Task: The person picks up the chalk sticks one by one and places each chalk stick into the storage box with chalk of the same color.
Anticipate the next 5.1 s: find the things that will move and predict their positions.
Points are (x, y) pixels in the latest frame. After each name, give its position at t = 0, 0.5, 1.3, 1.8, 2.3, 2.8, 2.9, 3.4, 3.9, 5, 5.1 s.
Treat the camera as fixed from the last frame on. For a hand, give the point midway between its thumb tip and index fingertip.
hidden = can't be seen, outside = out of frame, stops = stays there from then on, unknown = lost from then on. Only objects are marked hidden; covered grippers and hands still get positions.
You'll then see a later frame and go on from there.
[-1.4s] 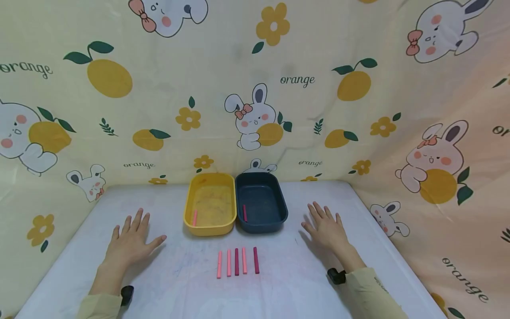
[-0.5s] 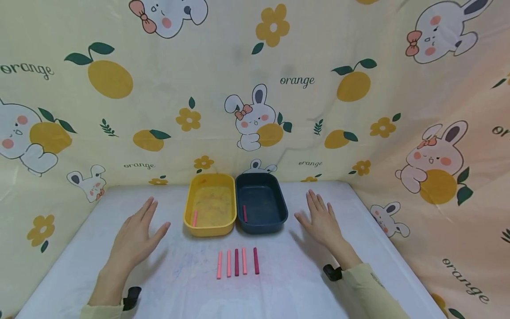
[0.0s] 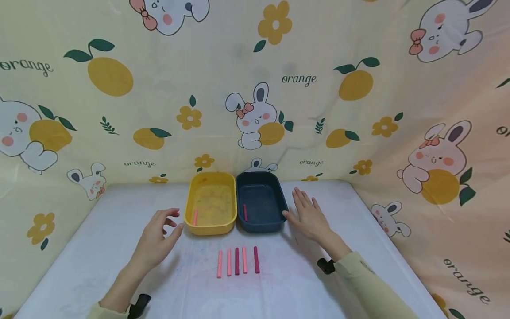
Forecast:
light pink chalk stick: (220, 264) (220, 264) (220, 264) (220, 264) (219, 264) (219, 263) (219, 263) (218, 257) (214, 236) (217, 199) (218, 200)
left hand: (186, 218) (204, 235) (227, 252) (230, 256) (229, 257) (227, 255) (226, 255) (225, 248) (219, 226) (221, 192) (223, 193)
right hand: (293, 201) (283, 203) (280, 204) unknown

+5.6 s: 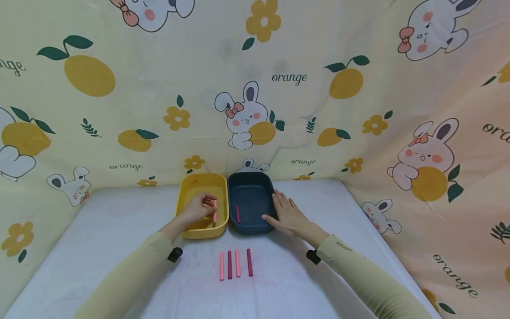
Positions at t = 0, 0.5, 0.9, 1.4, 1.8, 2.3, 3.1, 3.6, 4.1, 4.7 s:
left hand: (221, 204) (223, 210) (223, 211) (223, 212) (223, 206) (224, 204) (226, 232) (231, 255) (234, 259) (232, 262)

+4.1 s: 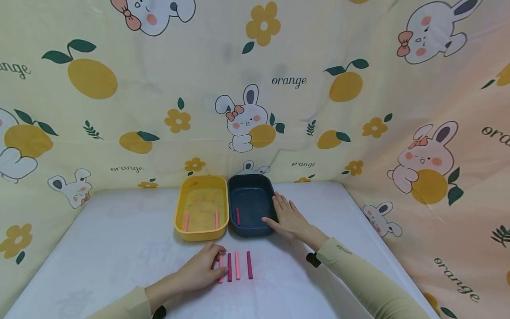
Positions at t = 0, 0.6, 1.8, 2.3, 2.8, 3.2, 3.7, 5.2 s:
light pink chalk stick: (221, 269) (219, 269) (218, 270) (218, 265) (216, 246) (213, 228) (210, 210) (211, 218)
left hand: (233, 262) (232, 264) (229, 263) (226, 258) (223, 238) (219, 220) (215, 204) (217, 214)

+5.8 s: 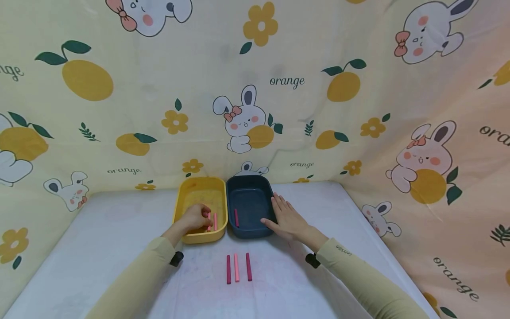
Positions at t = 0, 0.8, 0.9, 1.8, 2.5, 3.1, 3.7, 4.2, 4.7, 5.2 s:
left hand: (216, 218) (216, 211) (217, 209) (231, 222) (238, 255) (240, 267) (240, 269) (241, 267) (241, 265) (242, 261)

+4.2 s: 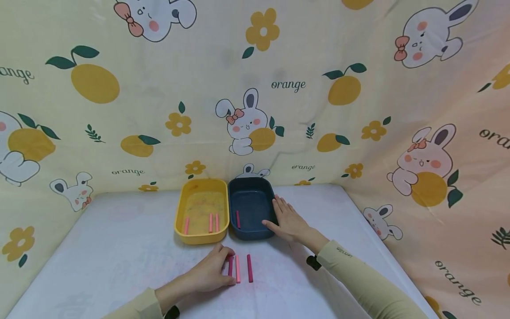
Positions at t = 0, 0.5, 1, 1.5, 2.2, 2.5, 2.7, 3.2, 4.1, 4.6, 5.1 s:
dark red chalk stick: (230, 268) (231, 269) (233, 268) (235, 250) (245, 221) (249, 214) (251, 211) (258, 208) (264, 214) (264, 218) (265, 219)
left hand: (242, 268) (242, 266) (243, 262) (244, 243) (252, 213) (255, 206) (257, 202) (264, 201) (268, 208) stops

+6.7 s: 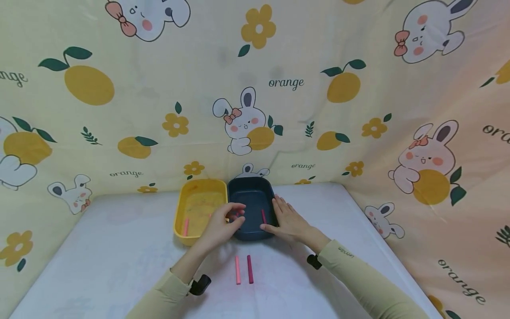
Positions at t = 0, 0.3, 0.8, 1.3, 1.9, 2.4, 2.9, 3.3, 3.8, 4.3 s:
light pink chalk stick: (237, 269) (237, 269) (237, 269) (237, 269) (238, 269) (238, 268) (241, 267) (241, 267) (239, 264) (233, 248)
left hand: (249, 212) (244, 224) (244, 250) (245, 264) (246, 268) (247, 268) (249, 267) (250, 267) (247, 256) (239, 239)

